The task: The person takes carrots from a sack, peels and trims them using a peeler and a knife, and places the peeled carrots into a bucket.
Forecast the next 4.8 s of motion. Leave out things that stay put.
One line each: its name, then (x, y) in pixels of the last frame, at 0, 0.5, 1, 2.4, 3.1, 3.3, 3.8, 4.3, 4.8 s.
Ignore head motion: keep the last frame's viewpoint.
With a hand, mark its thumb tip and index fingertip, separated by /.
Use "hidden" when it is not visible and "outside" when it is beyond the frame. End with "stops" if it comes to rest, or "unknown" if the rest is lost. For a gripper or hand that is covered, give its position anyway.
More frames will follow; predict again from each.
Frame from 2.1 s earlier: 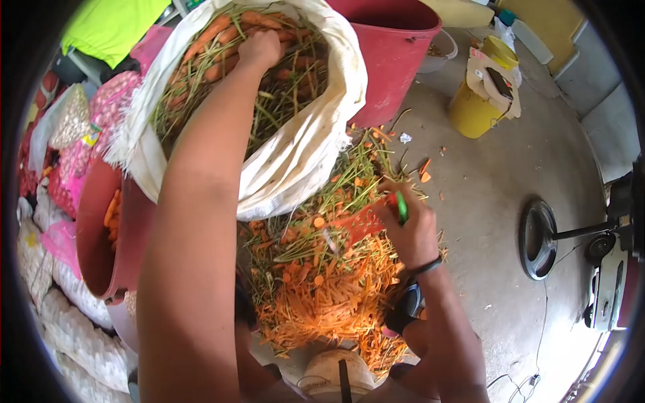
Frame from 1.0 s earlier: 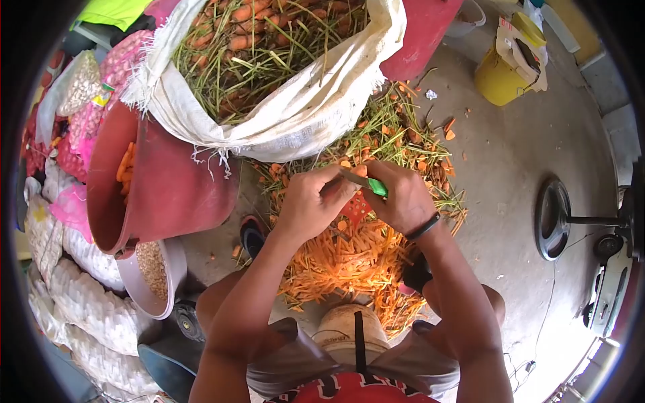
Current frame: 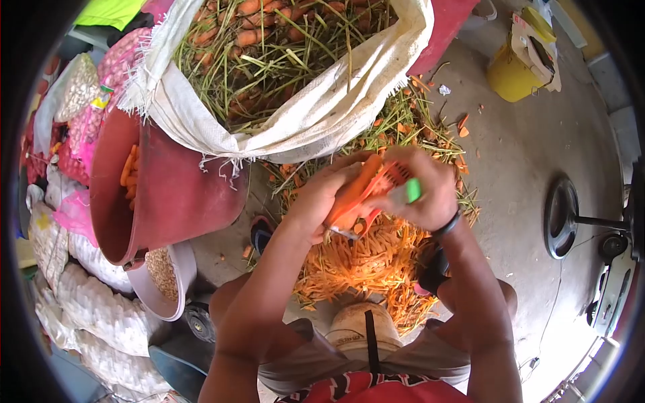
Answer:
red-orange vegetable peeler: (373, 191) (432, 145) (402, 176) (427, 150) (426, 145) (408, 158) (382, 211) (332, 217) (265, 225)
green-handled knife: (410, 190) (470, 145) (440, 174) (460, 152) (461, 147) (441, 154) (395, 172) (357, 254) (359, 296)
carrot: (355, 191) (359, 207) (352, 194) (357, 199) (352, 203) (353, 211) (332, 202) (320, 241) (327, 275)
left hand: (359, 165)/(373, 154) (365, 177)/(383, 166) (355, 166)/(373, 157) (362, 171)/(375, 157) (360, 166)/(372, 157) (366, 176)/(377, 169) (322, 165)/(343, 160) (298, 214)/(313, 218) (305, 259)/(319, 256)
right hand: (371, 199)/(388, 154) (418, 147)/(445, 121) (390, 184)/(420, 140) (409, 152)/(446, 117) (411, 148)/(446, 115) (399, 157)/(428, 123) (386, 176)/(404, 163) (323, 282)/(357, 244) (332, 306)/(354, 286)

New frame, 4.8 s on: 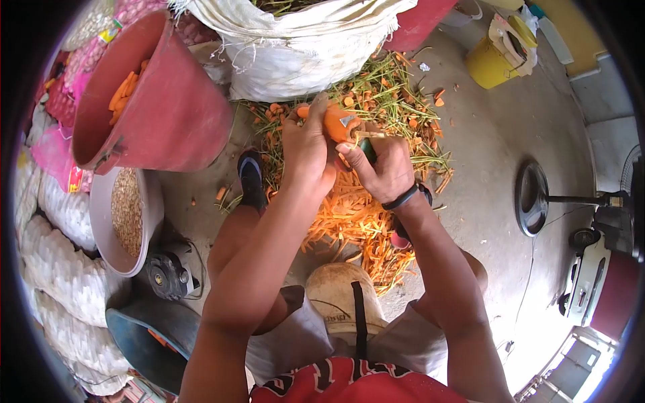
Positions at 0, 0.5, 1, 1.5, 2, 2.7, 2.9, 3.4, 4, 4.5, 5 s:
red-orange vegetable peeler: (279, 79) (221, 71) (358, 108) (371, 133) (272, 68) (274, 33) (278, 21) (387, 47) (419, 69) (429, 71) (415, 76)
green-handled knife: (365, 145) (383, 157) (405, 98) (410, 115) (394, 101) (372, 84) (366, 80) (421, 43) (446, 63) (452, 60) (438, 64)
carrot: (334, 121) (146, 47) hidden hidden hidden hidden hidden hidden hidden hidden hidden
left hand: (318, 96)/(328, 102) (138, 64)/(156, 47) (317, 57)/(351, 61) (375, 154)/(366, 119) (299, 64)/(295, 66) (293, 25)/(312, 37) (299, 15)/(311, 37) (379, 56)/(371, 48) outside outside (388, 25)/(382, 27)
right hand: (339, 149)/(357, 143) (374, 163)/(383, 157) (387, 85)/(376, 91) (384, 115)/(388, 107) (338, 285)/(339, 281) (326, 205)/(331, 203) (343, 82)/(346, 89) (421, 21)/(400, 30) (441, 64)/(436, 57) (446, 60)/(444, 52) (432, 62)/(429, 56)

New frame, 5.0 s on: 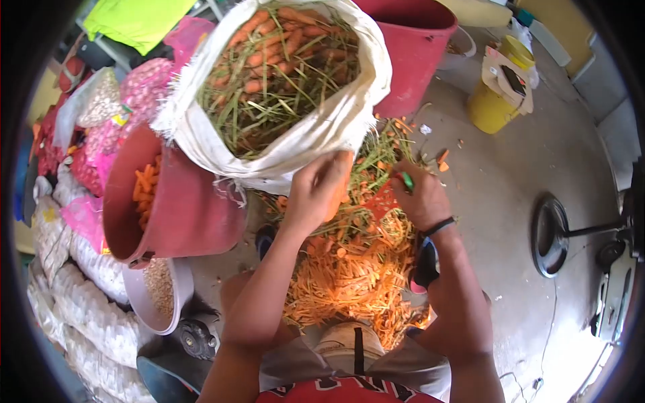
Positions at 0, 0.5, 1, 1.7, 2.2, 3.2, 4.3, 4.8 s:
red-orange vegetable peeler: (381, 203) (357, 219) (341, 216) (396, 167) (380, 180) (338, 216) (387, 168) (384, 170)
green-handled knife: (406, 180) (374, 192) (374, 198) (429, 159) (413, 168) (368, 200) (418, 161) (414, 164)
carrot: (338, 189) (348, 193) (331, 208) (328, 218) (326, 214) (326, 207) (328, 217) (324, 213)
left hand: (341, 163)/(342, 155) (357, 198)/(352, 189) (330, 188)/(340, 180) (331, 192)/(345, 186) (329, 187)/(344, 182) (326, 176)/(340, 176) (333, 185)/(344, 185) (328, 181)/(341, 186)
right hand: (399, 181)/(397, 172) (367, 198)/(367, 182) (340, 217)/(356, 184) (388, 167)/(409, 147) (369, 182)/(391, 158) (337, 218)/(352, 186) (376, 169)/(405, 147) (370, 175)/(395, 154)

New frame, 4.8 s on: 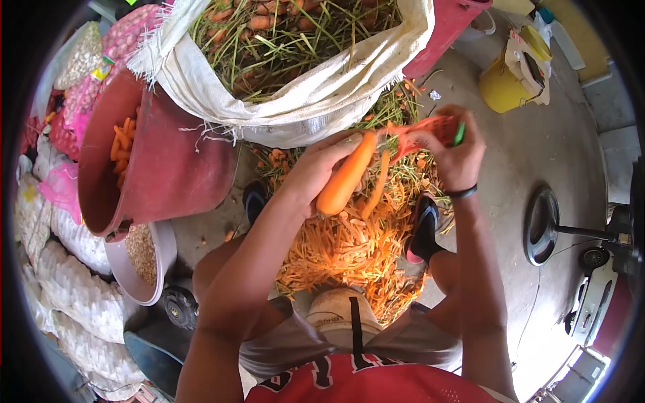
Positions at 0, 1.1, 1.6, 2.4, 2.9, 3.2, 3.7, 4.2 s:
red-orange vegetable peeler: (423, 134) (413, 138) (439, 125) (389, 163) (376, 186) (391, 199) (400, 203) (416, 210)
green-handled knife: (459, 133) (452, 136) (477, 125) (419, 143) (398, 161) (401, 167) (418, 171) (427, 178)
carrot: (347, 175) (347, 185) (357, 186) (367, 143) (371, 154) (361, 156) hidden hidden
left hand: (357, 137)/(369, 144) (363, 140)/(375, 144) (379, 150)/(386, 155) (379, 147)/(378, 135) (384, 162)/(381, 152) (374, 160)/(371, 147) outside (303, 7)/(294, 4)
right hand: (407, 137)/(437, 118) (404, 140)/(437, 113) (430, 122)/(458, 108) (406, 140)/(408, 132) (392, 161)/(400, 155) (399, 173)/(401, 170) (406, 175)/(413, 166) (420, 184)/(427, 175)

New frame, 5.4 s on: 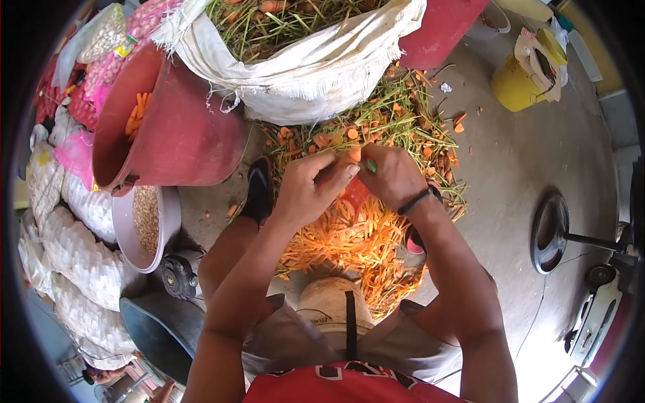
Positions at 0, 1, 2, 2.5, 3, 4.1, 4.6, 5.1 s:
red-orange vegetable peeler: (354, 193) (411, 127) (393, 128) (351, 160) (368, 144) (348, 160) (354, 153) (358, 154)
green-handled knife: (371, 166) (453, 120) (436, 120) (391, 147) (414, 133) (385, 141) (393, 138) (398, 139)
carrot: (345, 161) (336, 186) (321, 181) (312, 165) (311, 167) (321, 175) stops
left hand: (348, 171)/(345, 164) (342, 154)/(356, 144) (332, 150)/(347, 143) (317, 131)/(333, 127) (312, 136)/(332, 130) (325, 139)/(339, 133) (324, 140)/(339, 135) (328, 137)/(343, 131)
right hand: (364, 169)/(370, 160) (409, 126)/(433, 105) (388, 128)/(418, 103) (347, 163)/(367, 124) (362, 148)/(389, 112) (346, 157)/(371, 120) (353, 156)/(377, 116) (357, 154)/(380, 118)

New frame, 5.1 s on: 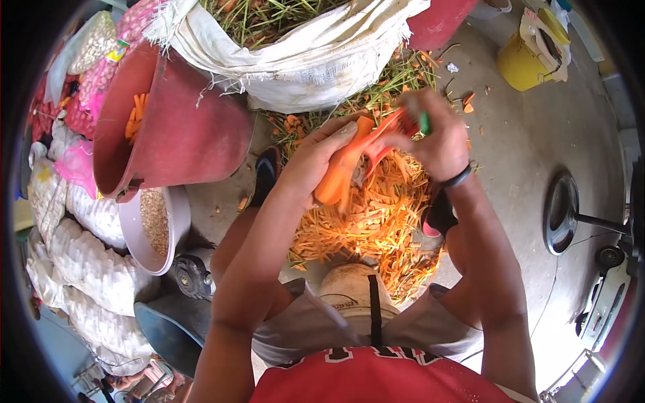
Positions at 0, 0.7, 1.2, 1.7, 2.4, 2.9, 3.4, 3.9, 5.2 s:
red-orange vegetable peeler: (381, 139) (424, 106) (424, 106) (416, 111) (383, 144) (365, 138) (361, 145) (322, 119) (420, 119)
green-handled knife: (422, 122) (466, 101) (466, 103) (459, 107) (403, 131) (378, 122) (376, 109) (366, 125) (435, 101)
carrot: (342, 162) (339, 164) (336, 166) (334, 167) (339, 147) (343, 112) (342, 101) (296, 91) hidden
left hand: (346, 122)/(360, 115) (347, 132)/(360, 123) (344, 135)/(360, 128) (340, 130)/(357, 122) (332, 108)/(355, 107) (331, 88)/(339, 90) (343, 73)/(335, 82) (269, 82)/(279, 77) outside
right hand: (380, 138)/(402, 100) (415, 107)/(442, 86) (418, 103)/(440, 89) (407, 109)/(434, 90) (381, 138)/(397, 129) (349, 149)/(372, 114) (347, 126)/(377, 108) (345, 130)/(366, 121) (438, 104)/(435, 93)

